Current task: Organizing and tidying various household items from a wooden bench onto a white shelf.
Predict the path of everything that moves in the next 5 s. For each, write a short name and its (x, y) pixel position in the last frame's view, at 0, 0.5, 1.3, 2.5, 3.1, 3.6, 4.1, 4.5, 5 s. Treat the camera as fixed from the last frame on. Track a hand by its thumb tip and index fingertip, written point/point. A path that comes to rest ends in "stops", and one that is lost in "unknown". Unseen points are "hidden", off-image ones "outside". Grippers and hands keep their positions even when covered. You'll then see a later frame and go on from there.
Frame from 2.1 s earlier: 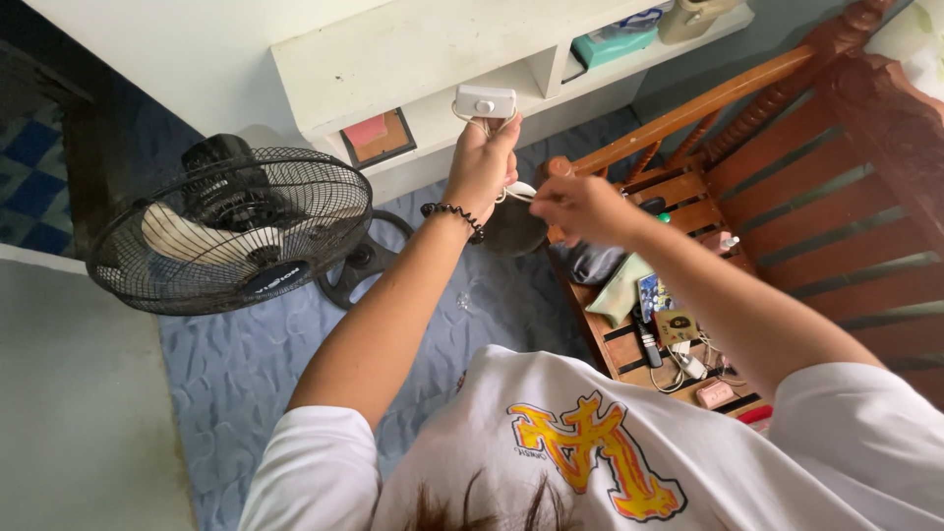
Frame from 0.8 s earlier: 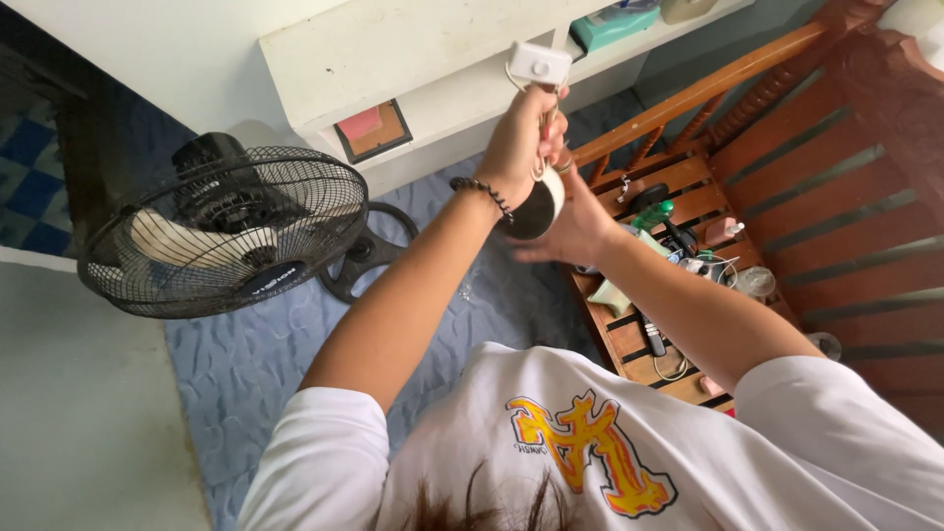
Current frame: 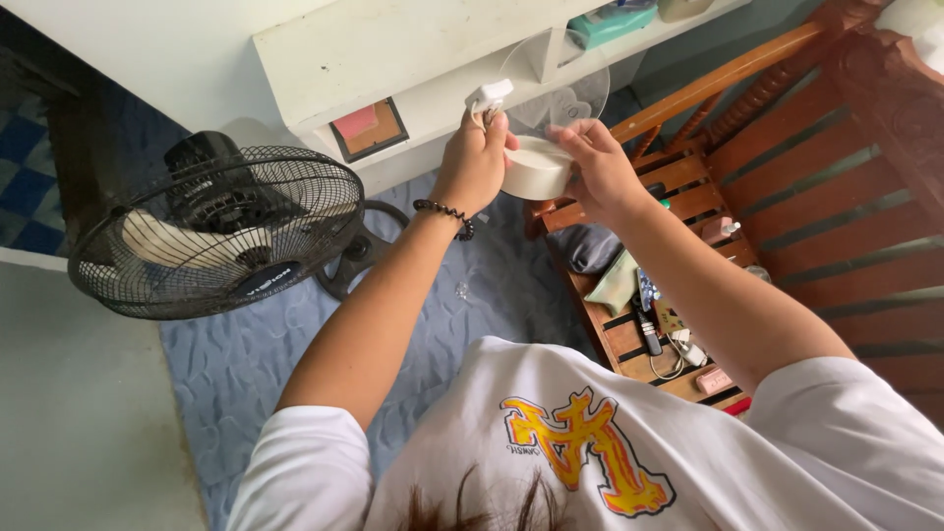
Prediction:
white round lamp base with cord: (535, 168) (533, 167) (538, 165) (561, 177) (616, 181) (650, 185) (577, 152) (551, 120) (542, 98)
clear acrylic disc with heart design: (556, 86) (551, 77) (568, 80) (615, 138) (654, 138) (652, 125) (592, 102) (552, 83) (544, 71)
left hand: (504, 114)/(503, 120) (513, 130)/(501, 112) (499, 132)/(489, 91) (545, 183)/(563, 200) (577, 169)/(598, 185) (616, 182)/(626, 178) (561, 152)/(559, 159) (538, 115)/(537, 123) (527, 98)/(527, 105)
right hand: (567, 127)/(564, 133) (560, 137)/(559, 132) (577, 141)/(574, 138) (588, 168)/(553, 150) (635, 173)/(620, 152) (695, 166)/(652, 164) (660, 165)/(637, 178) (621, 152)/(609, 151) (591, 119)/(593, 93)

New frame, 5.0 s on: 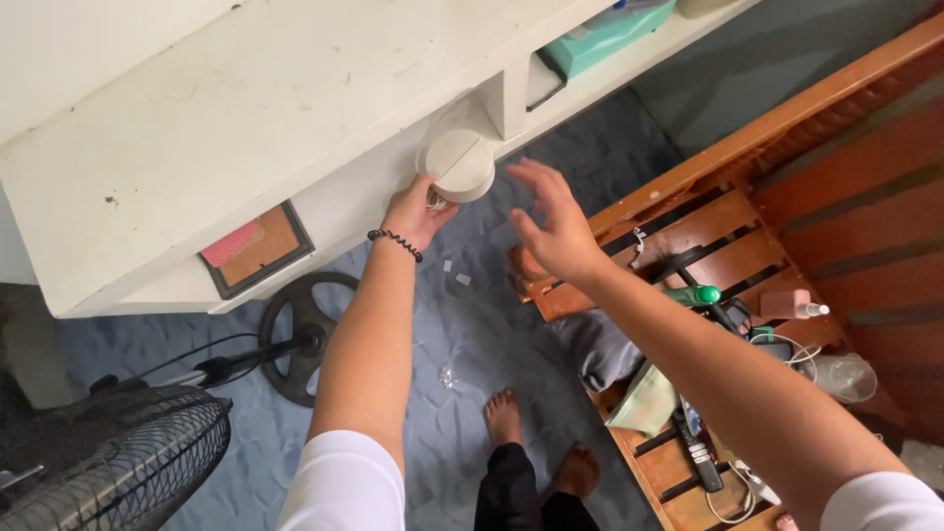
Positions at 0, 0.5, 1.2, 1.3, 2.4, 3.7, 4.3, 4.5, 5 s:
white round lamp base with cord: (459, 165) (462, 163) (478, 176) (476, 172) (436, 101) (445, 104) (443, 98) (443, 90) (439, 83)
clear acrylic disc with heart design: (454, 130) (456, 128) (531, 129) (539, 129) (486, 110) (476, 95) (477, 98) (480, 98) (475, 118)
left hand: (433, 173)/(441, 175) (428, 160)/(437, 165) (452, 176)/(455, 172) (448, 174)/(452, 173) (415, 101)/(425, 102) (454, 109)/(408, 95) (447, 109)/(414, 90) (439, 101)/(419, 84) (436, 115)/(397, 92)
right hand: (514, 218)/(512, 177) (496, 211)/(499, 153) (532, 143)/(530, 135) (548, 131)/(550, 124) (476, 118)/(482, 96) (488, 126)/(476, 80) (483, 140)/(483, 85) (472, 138)/(479, 87) (483, 184)/(466, 144)

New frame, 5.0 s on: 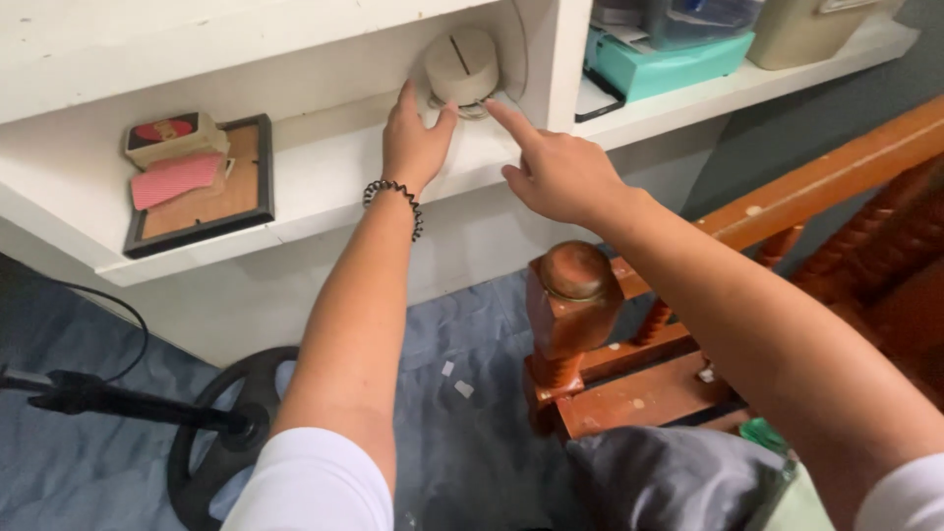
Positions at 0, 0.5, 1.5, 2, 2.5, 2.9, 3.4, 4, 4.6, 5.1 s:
left hand: (452, 107)/(406, 78) (573, 194)/(555, 158) outside/(803, 519) outside/(768, 530) outside outside outside (688, 444)/(676, 429) (749, 429)/(724, 421) outside
right hand: (511, 175)/(493, 99) (726, 220)/(715, 207) outside outside outside outside outside outside outside outside

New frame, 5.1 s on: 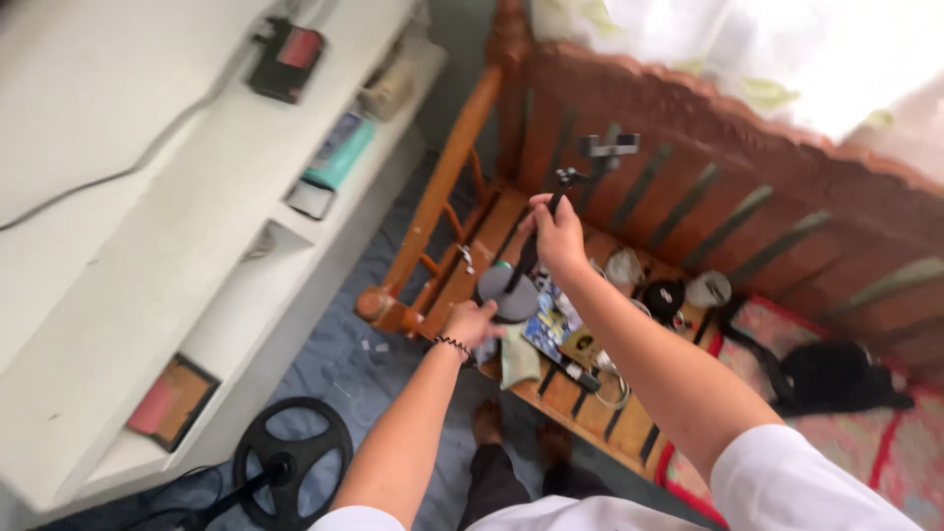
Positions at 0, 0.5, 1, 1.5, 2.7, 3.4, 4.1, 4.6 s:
black phone stand with round base: (543, 224) (439, 305) (316, 433) (288, 413) (116, 416) outside outside outside
left hand: (491, 301)/(488, 317) (293, 280)/(293, 214) (204, 373)/(144, 338) (156, 368)/(47, 344) outside outside outside outside
right hand: (537, 204)/(533, 201) (412, 286)/(422, 295) (287, 381)/(341, 391) (228, 294)/(272, 327) (107, 337)/(164, 356) outside outside outside

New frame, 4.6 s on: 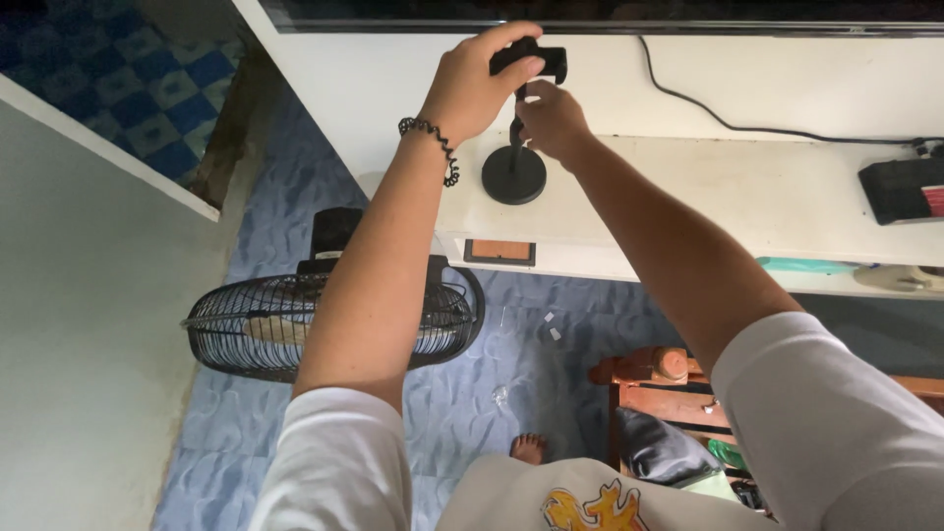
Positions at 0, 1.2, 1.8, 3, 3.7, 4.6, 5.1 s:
black phone stand with round base: (519, 121) (519, 129) (678, 131) outside outside outside outside
left hand: (538, 67)/(534, 33) (550, 73)/(548, 46) (806, 63)/(808, 39) (791, 284)/(764, 225) (759, 287)/(736, 229) (743, 286)/(719, 230) (757, 276)/(737, 222)
right hand: (519, 107)/(519, 96) (531, 118)/(535, 105) (716, 120)/(726, 111) outside outside outside outside

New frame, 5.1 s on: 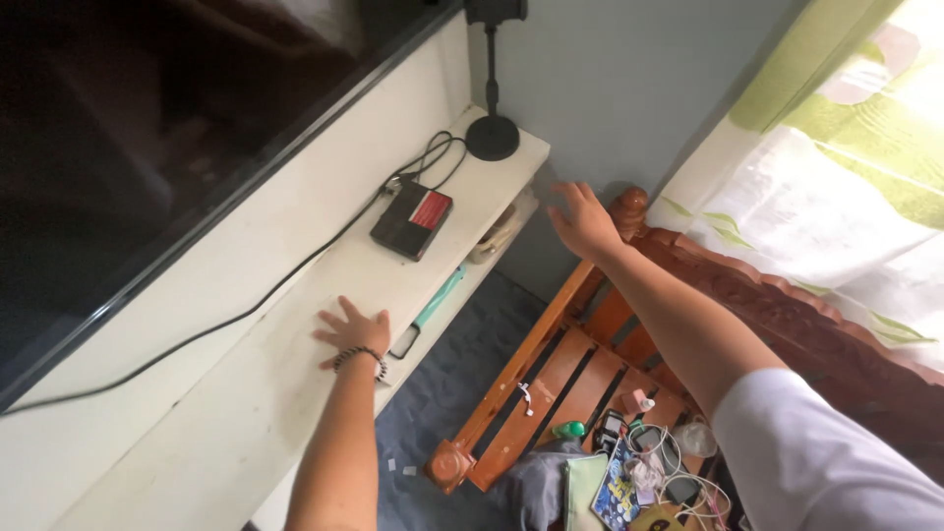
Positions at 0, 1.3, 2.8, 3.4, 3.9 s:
small gold packet with black emblem: (659, 521) (659, 521) (659, 521) (659, 521) outside
left hand: (387, 312)/(338, 298) outside/(416, 476) outside outside outside
right hand: (551, 210)/(555, 185) outside/(693, 509) outside outside outside

